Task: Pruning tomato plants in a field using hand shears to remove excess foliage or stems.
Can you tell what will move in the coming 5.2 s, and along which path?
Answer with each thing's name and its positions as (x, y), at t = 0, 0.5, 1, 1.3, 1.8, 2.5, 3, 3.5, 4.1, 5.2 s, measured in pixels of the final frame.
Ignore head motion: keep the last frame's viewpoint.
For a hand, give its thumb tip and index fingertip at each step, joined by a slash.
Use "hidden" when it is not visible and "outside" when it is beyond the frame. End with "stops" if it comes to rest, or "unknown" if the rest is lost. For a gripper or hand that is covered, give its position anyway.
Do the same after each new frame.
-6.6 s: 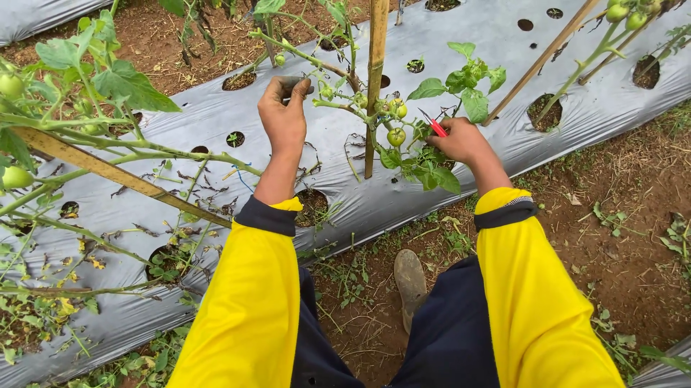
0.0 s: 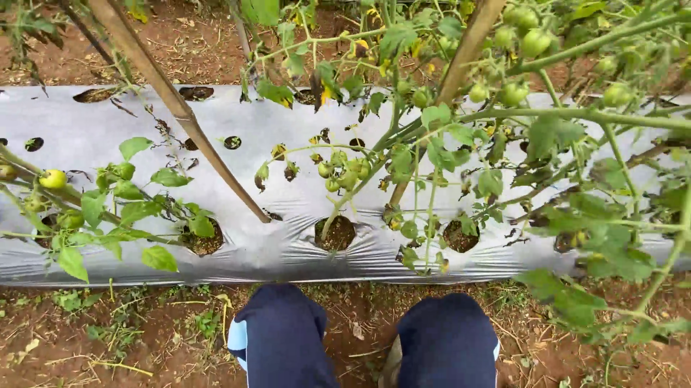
red-handled cutter: hidden (507, 366) (442, 272) (365, 237) (397, 172) (384, 179) (402, 214) (419, 204) (437, 152) (450, 172)
small withered tomato sprig: (289, 160) (289, 160) (289, 160) (289, 160) (338, 200) (339, 213) (306, 238) hidden hidden hidden

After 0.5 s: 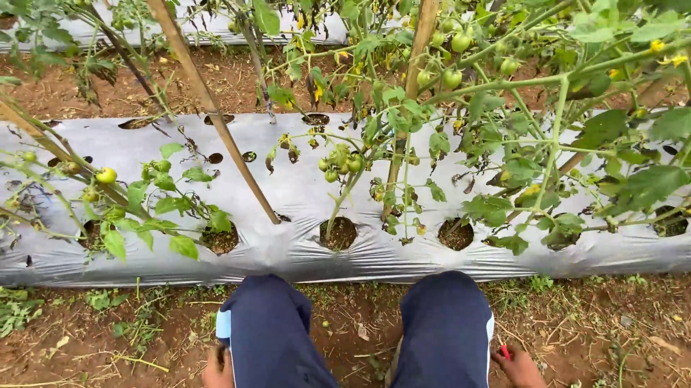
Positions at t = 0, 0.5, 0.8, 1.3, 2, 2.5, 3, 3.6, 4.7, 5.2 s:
red-handled cutter: (505, 351) (418, 226) (355, 206) (389, 167) (379, 174) (394, 201) (411, 196) (419, 143) (431, 159) (437, 145)
small withered tomato sprig: (292, 144) (292, 144) (292, 144) (334, 181) (336, 194) (309, 219) hidden hidden hidden hidden
left hand: (221, 339)/(221, 330) (304, 140)/(313, 129) (328, 144)/(330, 134) (329, 179)/(330, 170) (328, 176)/(329, 178) (303, 207)/(303, 208) (388, 155)/(377, 159) (384, 172)/(382, 168) (352, 180)/(352, 176) (393, 143)/(391, 135)
right hand: (493, 354)/(492, 355) (412, 238)/(411, 229) (351, 211)/(354, 207) (387, 181)/(392, 173) (373, 187)/(379, 195) (393, 207)/(400, 215) (430, 209)/(427, 195) (421, 154)/(424, 155) (434, 168)/(439, 177) (444, 144)/(438, 168)

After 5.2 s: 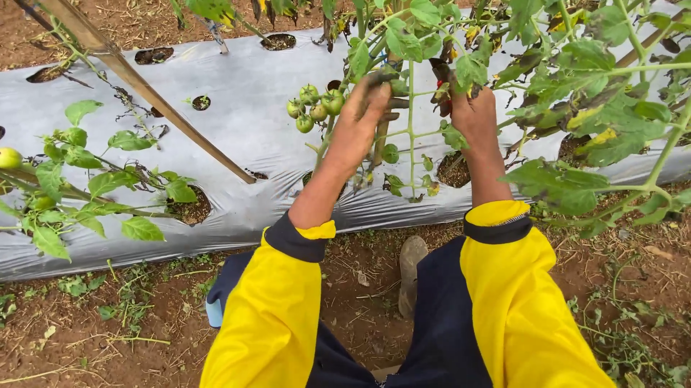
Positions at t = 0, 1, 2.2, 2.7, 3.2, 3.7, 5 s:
red-handled cutter: (442, 80) (453, 47) (439, 149) (421, 166) (400, 156) (410, 186) (391, 222)
long thin tomato leaf stem: (411, 145) (386, 136) (361, 286) (361, 286) (361, 286) (361, 286) hidden
left hand: (386, 89)/(380, 74) (399, 103)/(400, 80) (353, 178)/(357, 159) (333, 159)/(331, 145) (323, 134)/(324, 122) (309, 161)/(312, 152) (293, 237)/(276, 255)
right hand: (452, 78)/(444, 111) (438, 40)/(447, 67) (436, 135)/(449, 160) (413, 154)/(428, 181) (388, 164)/(405, 180) (403, 203)/(416, 208) (377, 227)/(383, 235)

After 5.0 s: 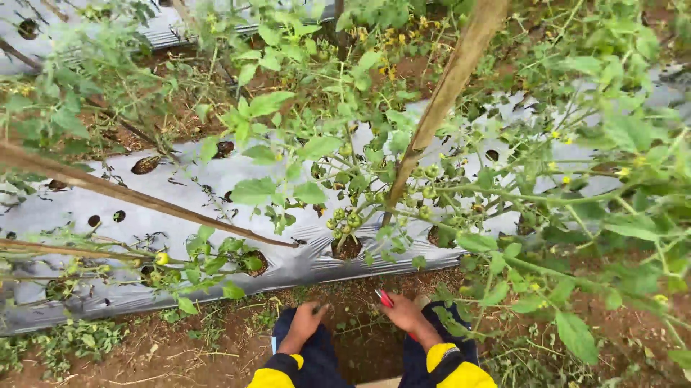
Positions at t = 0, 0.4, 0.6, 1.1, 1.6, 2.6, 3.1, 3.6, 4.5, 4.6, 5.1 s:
red-handled cutter: (385, 300) (420, 364) (494, 387) outside outside (656, 359) (655, 305) (635, 294) (690, 256) (686, 233) (637, 196)
left hand: (329, 302)/(320, 313) (345, 306)/(350, 299) (415, 271)/(424, 268) (625, 229)/(599, 230) (549, 211)/(527, 203) (531, 255)/(525, 237) (552, 265)/(544, 246) (544, 269)/(537, 245) (518, 257)/(517, 239) (525, 258)/(525, 238) (503, 254)/(508, 237)
right hand: (377, 304)/(381, 306) (409, 379)/(422, 383) outside outside outside (632, 329)/(631, 363) (639, 278)/(636, 311) (610, 266)/(630, 354) outside/(661, 250) (679, 217)/(660, 229) (626, 179)/(633, 185)

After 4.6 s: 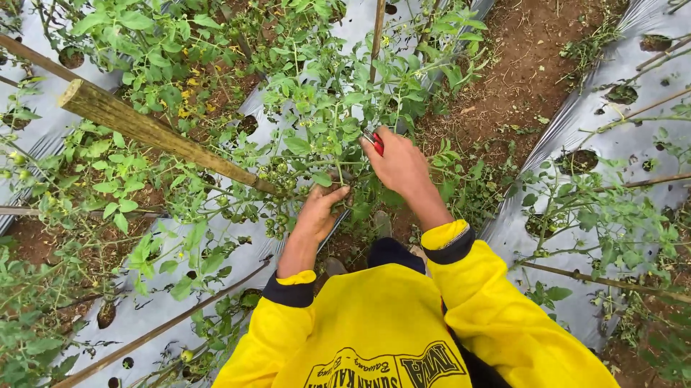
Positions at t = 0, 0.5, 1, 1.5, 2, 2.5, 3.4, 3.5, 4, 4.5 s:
red-handled cutter: (377, 142) (356, 135) (360, 138) (375, 147) (391, 156) (433, 155) (513, 153) (517, 177) (520, 271) (489, 217)
left hand: (348, 191)/(346, 177) (343, 193)/(342, 180) (346, 171)/(315, 167) (337, 164)/(338, 159) (344, 165)/(346, 161) (353, 172)/(351, 164) (353, 164)/(326, 156) (351, 170)/(332, 164) (448, 192)/(455, 172) (445, 190)/(448, 189)
right hand: (363, 144)/(374, 142) (341, 137)/(355, 126) (347, 134)/(357, 143) (391, 142)/(397, 162) (377, 156)/(396, 175) (373, 162)/(404, 183) (490, 147)/(488, 162) (494, 171)/(494, 184) (510, 215)/(498, 229) (483, 212)/(481, 215)

